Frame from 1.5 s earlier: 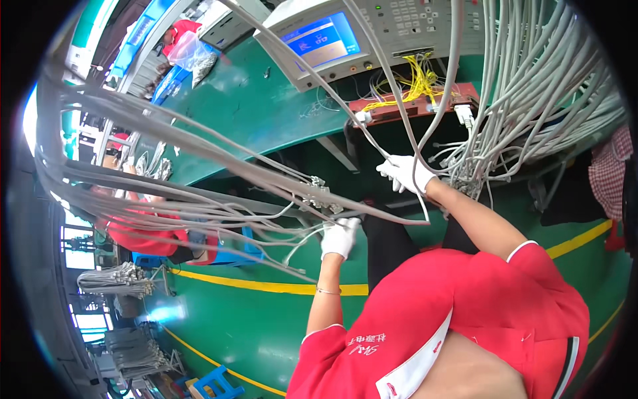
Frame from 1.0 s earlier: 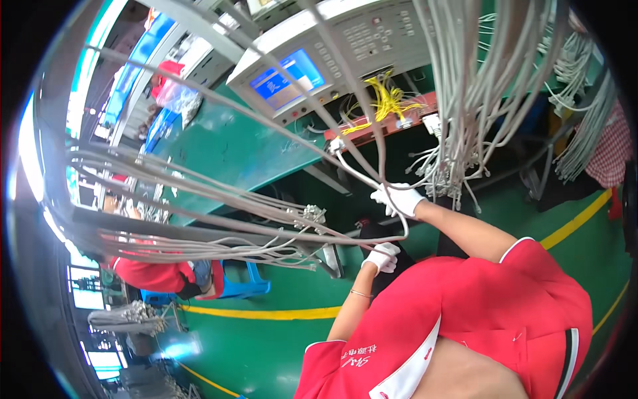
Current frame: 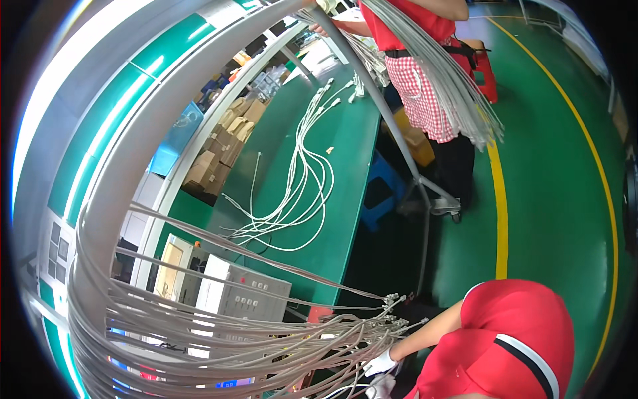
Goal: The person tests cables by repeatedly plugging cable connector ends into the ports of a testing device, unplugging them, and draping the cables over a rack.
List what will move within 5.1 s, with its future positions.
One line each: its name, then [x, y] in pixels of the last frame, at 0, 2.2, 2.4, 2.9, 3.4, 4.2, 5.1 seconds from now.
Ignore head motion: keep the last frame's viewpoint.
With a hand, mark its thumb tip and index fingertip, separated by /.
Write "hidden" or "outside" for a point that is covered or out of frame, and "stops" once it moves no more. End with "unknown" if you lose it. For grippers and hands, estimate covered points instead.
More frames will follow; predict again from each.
grey cable with white connectors: hidden outside outside outside outside [262, 387] outside
left hand: [359, 367]/[361, 365] outside/[322, 398] [316, 390]/[325, 391] [309, 385]/[316, 384] outside unknown
right hand: [366, 377]/[365, 373] [338, 351]/[340, 352] [340, 354]/[341, 356] [342, 351]/[342, 351] [338, 356]/[332, 351] [335, 325]/[341, 330] [414, 382]/[407, 378]

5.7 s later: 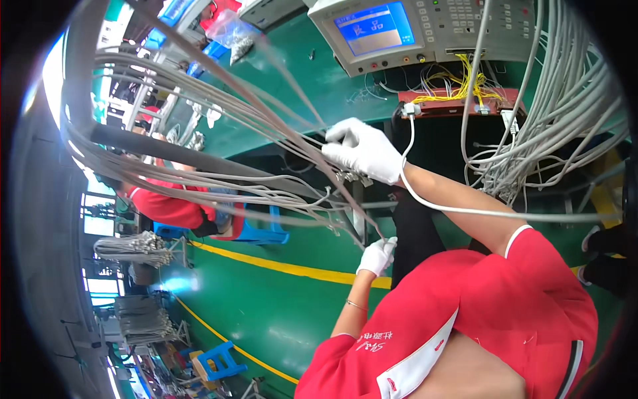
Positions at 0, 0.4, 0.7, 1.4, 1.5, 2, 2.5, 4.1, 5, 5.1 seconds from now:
grey cable with white connectors: [449, 209] [449, 209] [449, 209] [464, 178] [475, 181] [415, 88] [375, 100] hidden hidden hidden
grey cable with white connectors: [269, 115] [277, 131] [338, 77] [393, 66] [389, 59] [391, 78] [455, 129] [447, 240] stops
left hand: [394, 238]/[392, 248] [386, 238]/[394, 236] [410, 212]/[402, 198] [411, 116]/[416, 121] [410, 127]/[416, 134] [408, 118]/[414, 123] [271, 98]/[305, 52] unknown
right hand: [327, 148]/[334, 139] [342, 181]/[357, 184] [436, 177]/[433, 183] [513, 125]/[534, 105] [514, 130]/[529, 111] [482, 153]/[485, 137] [475, 139]/[474, 126] [396, 169]/[395, 148] [379, 184]/[389, 188] [394, 182]/[397, 187]

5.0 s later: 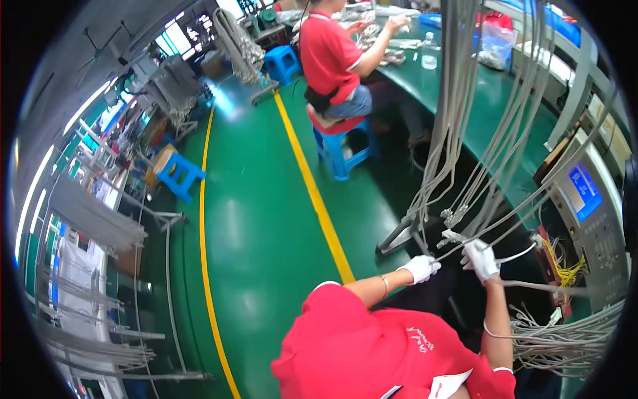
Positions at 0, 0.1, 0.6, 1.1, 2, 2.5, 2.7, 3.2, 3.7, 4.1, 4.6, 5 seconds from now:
grey cable with white connectors: [538, 286] [538, 286] [538, 286] [538, 286] [551, 319] [586, 235] [586, 219] [586, 219] [545, 329] hidden hidden hidden
grey cable with white connectors: [518, 207] [506, 208] [521, 228] [514, 187] [588, 193] [588, 199] [584, 191] [609, 230] [557, 300] [573, 240] [545, 285] [570, 277]
left hand: [439, 265]/[434, 272] [439, 264]/[437, 270] [439, 286]/[436, 293] [434, 273]/[439, 268] [521, 235]/[516, 244] [518, 235]/[516, 240] [521, 230]/[521, 234] [543, 142]/[543, 132] unknown
right hand: [469, 238]/[467, 247] [469, 249]/[464, 253] [483, 260]/[477, 264] [479, 287]/[471, 279] [547, 309]/[558, 301] [528, 315]/[537, 305] [529, 302]/[549, 295] [539, 286]/[537, 273] [546, 295]/[544, 286] [551, 302]/[538, 301] [559, 301]/[550, 296] [485, 248]/[498, 237]

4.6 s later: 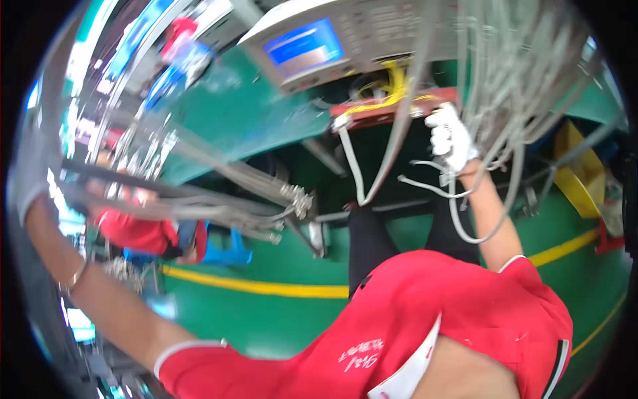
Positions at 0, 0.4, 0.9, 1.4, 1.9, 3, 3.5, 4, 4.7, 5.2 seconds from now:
grey cable with white connectors: [384, 170] [389, 133] [389, 133] [389, 133] [390, 144] [409, 102] stops
grey cable with white connectors: hidden [285, 100] [237, 139] [259, 274] [315, 64] [305, 84] [321, 95] [309, 112] [329, 104] [330, 135]
grey cable with white connectors: hidden hidden hidden hidden hidden hidden hidden hidden [242, 101] [234, 149]
left hand: [44, 141]/[43, 127] [63, 175]/[62, 152] [340, 229]/[346, 230] [337, 168]/[339, 173] [345, 126]/[352, 126] [292, 133]/[287, 132] unknown
right hand: [448, 110]/[436, 120] [340, 182]/[342, 156] [372, 174]/[376, 178] [403, 138]/[410, 108] [448, 125]/[444, 123] [397, 151]/[393, 139] [451, 121]/[438, 127] [447, 119]/[439, 122] [442, 130]/[441, 134] [447, 128]/[429, 133]

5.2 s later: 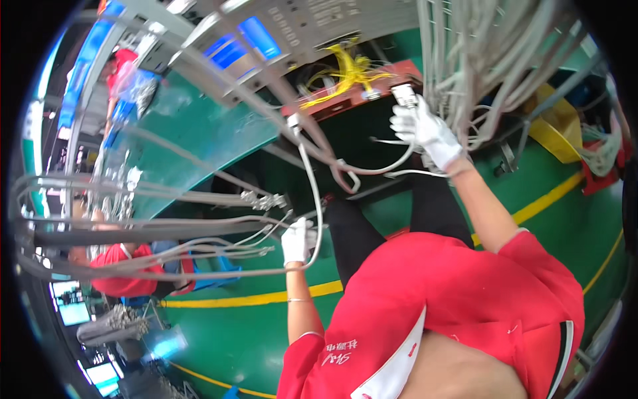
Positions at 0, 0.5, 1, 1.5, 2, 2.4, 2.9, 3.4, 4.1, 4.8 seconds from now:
grey cable with white connectors: [289, 135] [297, 256] [297, 256] [297, 256] [297, 256] [331, 186] [289, 189] [255, 210] [283, 181] hidden
grey cable with white connectors: [199, 165] [272, 106] [210, 188] [197, 211] [225, 148] [223, 124] [230, 122] [295, 38] [328, 44] [348, 147]
left hand: [305, 221]/[311, 226] [315, 228]/[324, 226] [328, 229]/[330, 227] [331, 237]/[334, 234] [308, 174]/[310, 174] [303, 115]/[310, 115] [309, 137]/[312, 138] [308, 129]/[316, 130] unknown
right hand: [417, 102]/[398, 110] [363, 219]/[360, 188] [309, 160]/[295, 159] [355, 118]/[355, 116] [354, 156]/[352, 144] [417, 94]/[418, 84] [405, 121]/[403, 120] [387, 123]/[384, 122] [395, 109]/[393, 107] [406, 89]/[398, 100]

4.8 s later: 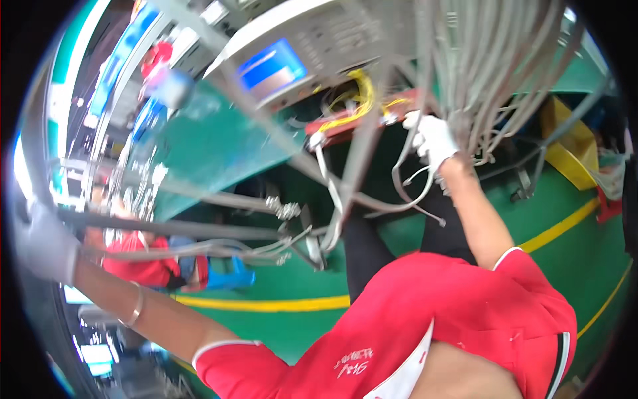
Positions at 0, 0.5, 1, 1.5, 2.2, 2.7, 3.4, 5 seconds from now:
grey cable with white connectors: [354, 170] [348, 225] [348, 225] [348, 225] [379, 194] [397, 213] hidden hidden
grey cable with white connectors: hidden hidden hidden [247, 108] [238, 156] [271, 126] [248, 159] [286, 153]
right hand: [420, 113]/[412, 123] [350, 195]/[348, 197] [281, 215]/[280, 180] [379, 189]/[378, 194] [422, 110]/[417, 101] [419, 126]/[412, 129] [381, 157]/[377, 146] [430, 113]/[426, 127]

